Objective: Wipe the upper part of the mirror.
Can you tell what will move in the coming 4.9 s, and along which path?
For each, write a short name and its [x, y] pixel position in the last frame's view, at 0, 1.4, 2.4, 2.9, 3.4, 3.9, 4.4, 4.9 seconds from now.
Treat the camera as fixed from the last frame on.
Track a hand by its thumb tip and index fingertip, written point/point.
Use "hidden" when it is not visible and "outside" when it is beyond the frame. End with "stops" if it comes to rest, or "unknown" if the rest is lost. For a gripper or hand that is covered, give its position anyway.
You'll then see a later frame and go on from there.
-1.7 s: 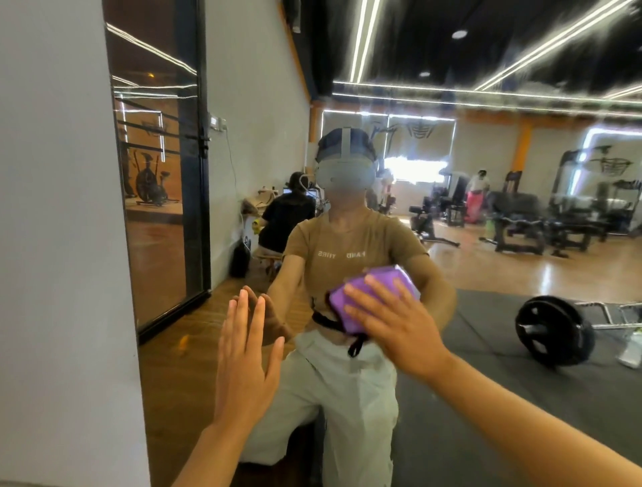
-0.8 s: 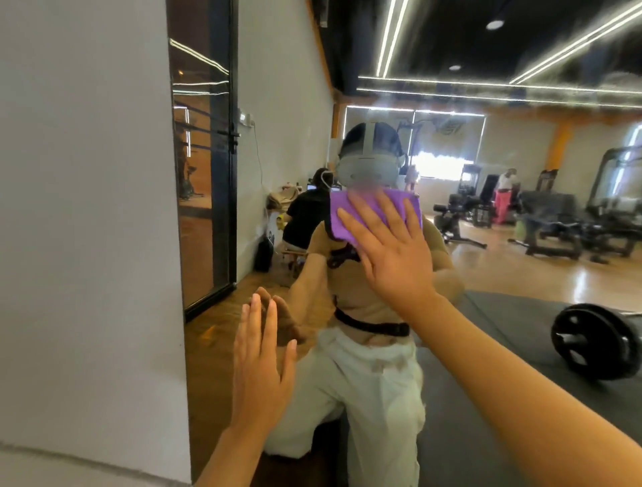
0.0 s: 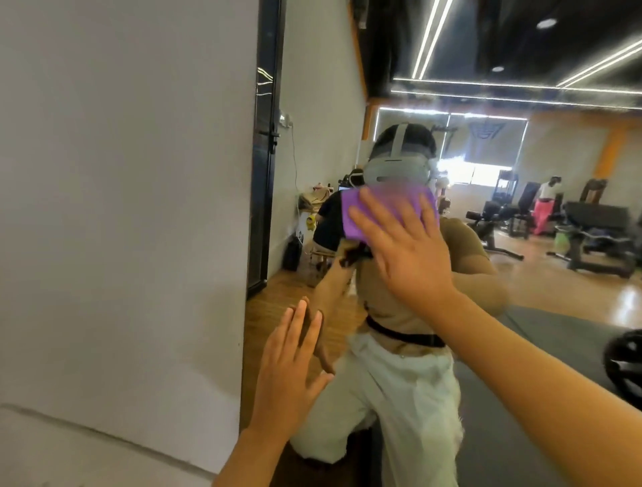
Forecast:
purple cleaning cloth with black trim: [388, 213] [282, 312] [323, 289] [307, 400] [353, 433] [434, 336] [429, 431] [475, 449]
left hand: [338, 377]/[313, 310] [256, 390]/[222, 311] [240, 351]/[219, 308] [259, 367]/[245, 329] [301, 394]/[286, 352] [339, 399]/[322, 358] [371, 410]/[340, 364] [424, 420]/[385, 364]
right hand: [373, 234]/[361, 197] [289, 332]/[257, 305] [315, 303]/[302, 274] [326, 412]/[284, 393] [364, 449]/[330, 421] [418, 350]/[416, 318] [441, 444]/[410, 420] [468, 467]/[455, 437]

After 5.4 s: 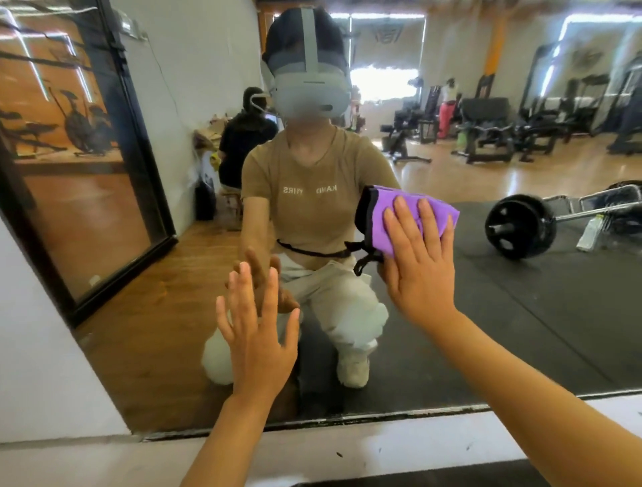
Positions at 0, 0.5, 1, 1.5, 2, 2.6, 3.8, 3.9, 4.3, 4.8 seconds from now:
purple cleaning cloth with black trim: [409, 222] [417, 290] [431, 326] [466, 237] [423, 382] [420, 374] [384, 374] [390, 330] [364, 405] [367, 278]
left hand: [297, 307]/[265, 266] [327, 307]/[278, 264] [344, 308]/[323, 265] [352, 313]/[333, 271] [352, 312]/[333, 271] [352, 311]/[332, 271] [317, 334]/[296, 296] [313, 334]/[292, 297] [285, 335]/[254, 300] [261, 343]/[231, 310]
right hand: [389, 245]/[394, 203] [399, 310]/[395, 275] [415, 343]/[410, 309] [437, 257]/[448, 220] [417, 395]/[404, 368] [415, 388]/[400, 366] [390, 386]/[362, 369] [379, 345]/[368, 320] [379, 417]/[345, 400] [342, 297]/[348, 266]

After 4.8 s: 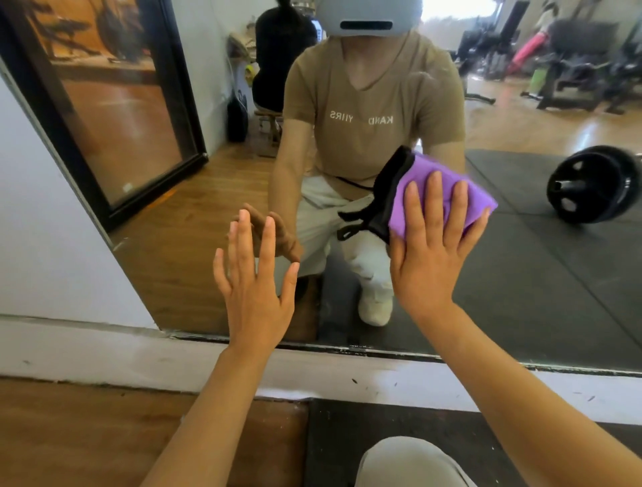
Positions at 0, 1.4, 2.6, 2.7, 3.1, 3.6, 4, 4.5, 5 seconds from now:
purple cleaning cloth with black trim: [436, 198] [335, 319] [328, 211] [321, 267] [289, 306] [264, 299] [251, 267] [239, 289] [188, 215]
left hand: [294, 260]/[264, 218] [268, 263]/[236, 221] [237, 276]/[197, 235] [234, 280]/[195, 237] [229, 297]/[190, 253] [205, 307]/[187, 256] [184, 299]/[148, 253] [175, 303]/[125, 250] [170, 301]/[115, 249]
right hand: [396, 220]/[415, 179] [352, 329]/[314, 312] [307, 235]/[305, 197] [312, 286]/[293, 259] [307, 314]/[264, 295] [283, 320]/[228, 299] [257, 288]/[215, 261] [255, 311]/[207, 285] [194, 241]/[152, 203]

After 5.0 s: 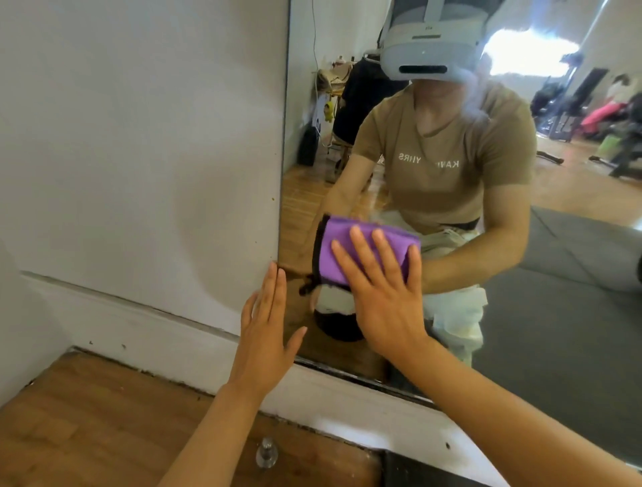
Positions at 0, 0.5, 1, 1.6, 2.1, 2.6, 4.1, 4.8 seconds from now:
purple cleaning cloth with black trim: [367, 252] [315, 316] [325, 243] [299, 344] [315, 284] [524, 48] outside hidden
left hand: [307, 326]/[280, 269] [284, 323]/[260, 263] [265, 303]/[262, 264] [261, 301]/[261, 266] [271, 299]/[265, 264] [324, 272]/[303, 227] outside unknown
right hand: [361, 276]/[341, 236] [321, 341]/[291, 308] [314, 261]/[297, 226] [312, 366]/[277, 336] [324, 300]/[291, 272] [474, 89]/[505, 13] outside unknown

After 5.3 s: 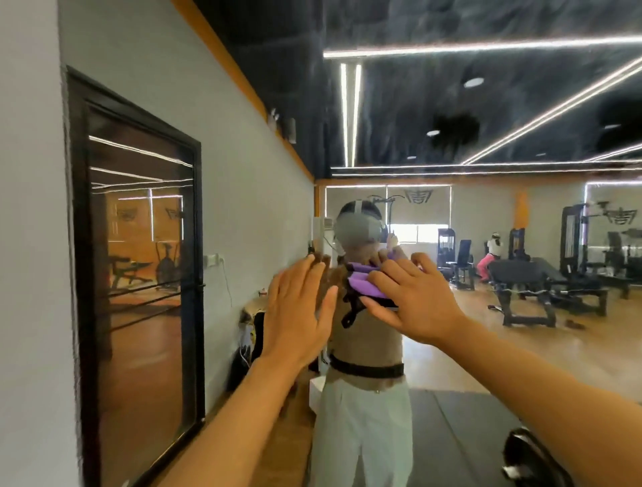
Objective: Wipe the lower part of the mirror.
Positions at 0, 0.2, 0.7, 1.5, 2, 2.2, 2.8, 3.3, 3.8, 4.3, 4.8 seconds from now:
purple cleaning cloth with black trim: [381, 284] [384, 220] [353, 43] outside outside outside outside outside outside [633, 2] outside
left hand: [335, 285]/[322, 257] [340, 225]/[327, 197] [311, 94]/[295, 63] [303, 64]/[283, 29] [312, 64]/[291, 33] [334, 58]/[314, 28] [405, 62]/[378, 27] [472, 65]/[446, 31] [535, 60]/[506, 19] [539, 68]/[512, 27] [560, 84]/[531, 39]
right hand: [364, 290]/[371, 277] [371, 226]/[378, 214] [342, 46]/[355, 37] outside outside outside outside outside outside [610, 24]/outside outside

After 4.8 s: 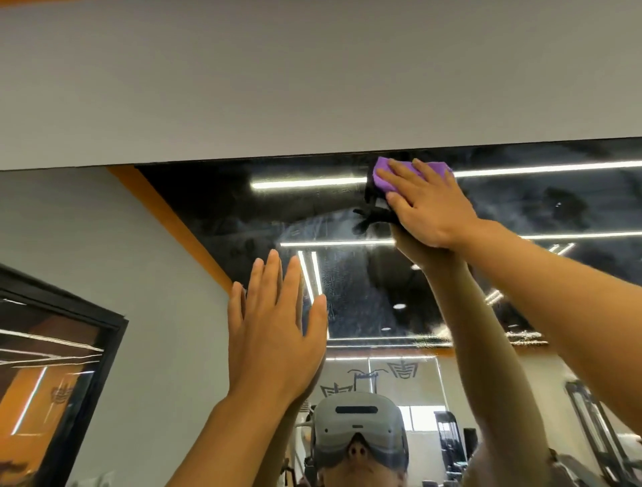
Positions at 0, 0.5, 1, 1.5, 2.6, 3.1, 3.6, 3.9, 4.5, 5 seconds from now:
purple cleaning cloth with black trim: [410, 176] [410, 315] [375, 270] [349, 189] [278, 303] [278, 202] [194, 384] [240, 217] [135, 371] [212, 183]
left hand: [317, 298]/[292, 243] [302, 341]/[277, 281] [284, 357]/[268, 290] [249, 368]/[242, 294] [170, 394]/[175, 311] [140, 405]/[150, 326] [116, 405]/[127, 345] [110, 405]/[126, 348] [41, 424]/[57, 358] [29, 434]/[52, 372]
right hand: [390, 191]/[382, 165] [393, 348]/[366, 301] [343, 303]/[337, 260] [324, 203]/[320, 178] [251, 342]/[247, 297] [255, 216]/[256, 189] [159, 433]/[159, 377] [212, 233]/[221, 203] [99, 422]/[99, 368] [184, 198]/[195, 173]

